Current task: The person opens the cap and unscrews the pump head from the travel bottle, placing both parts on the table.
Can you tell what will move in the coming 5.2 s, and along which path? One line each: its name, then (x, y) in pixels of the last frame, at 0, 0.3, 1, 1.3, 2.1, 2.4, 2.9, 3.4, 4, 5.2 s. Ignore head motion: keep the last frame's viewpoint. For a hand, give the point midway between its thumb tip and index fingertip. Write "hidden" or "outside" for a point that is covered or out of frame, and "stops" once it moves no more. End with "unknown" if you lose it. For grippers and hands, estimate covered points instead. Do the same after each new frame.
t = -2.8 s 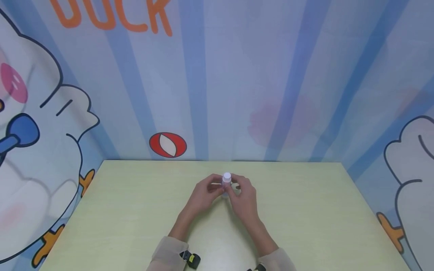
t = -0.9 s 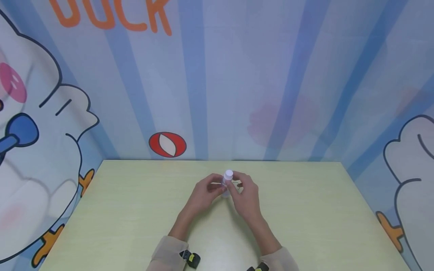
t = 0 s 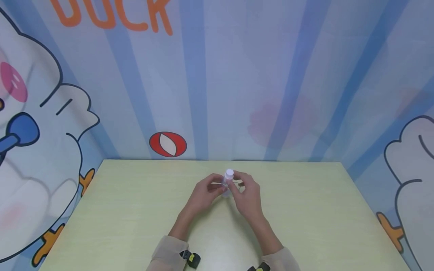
white pump head: (229, 175) (231, 174) (234, 173) (236, 171) (241, 171) (242, 172) (244, 172) (246, 172) (246, 173) (245, 176)
right hand: (228, 173) (229, 173) (232, 171) (234, 170) (238, 169) (239, 169) (242, 169) (244, 170) (244, 171) (244, 174)

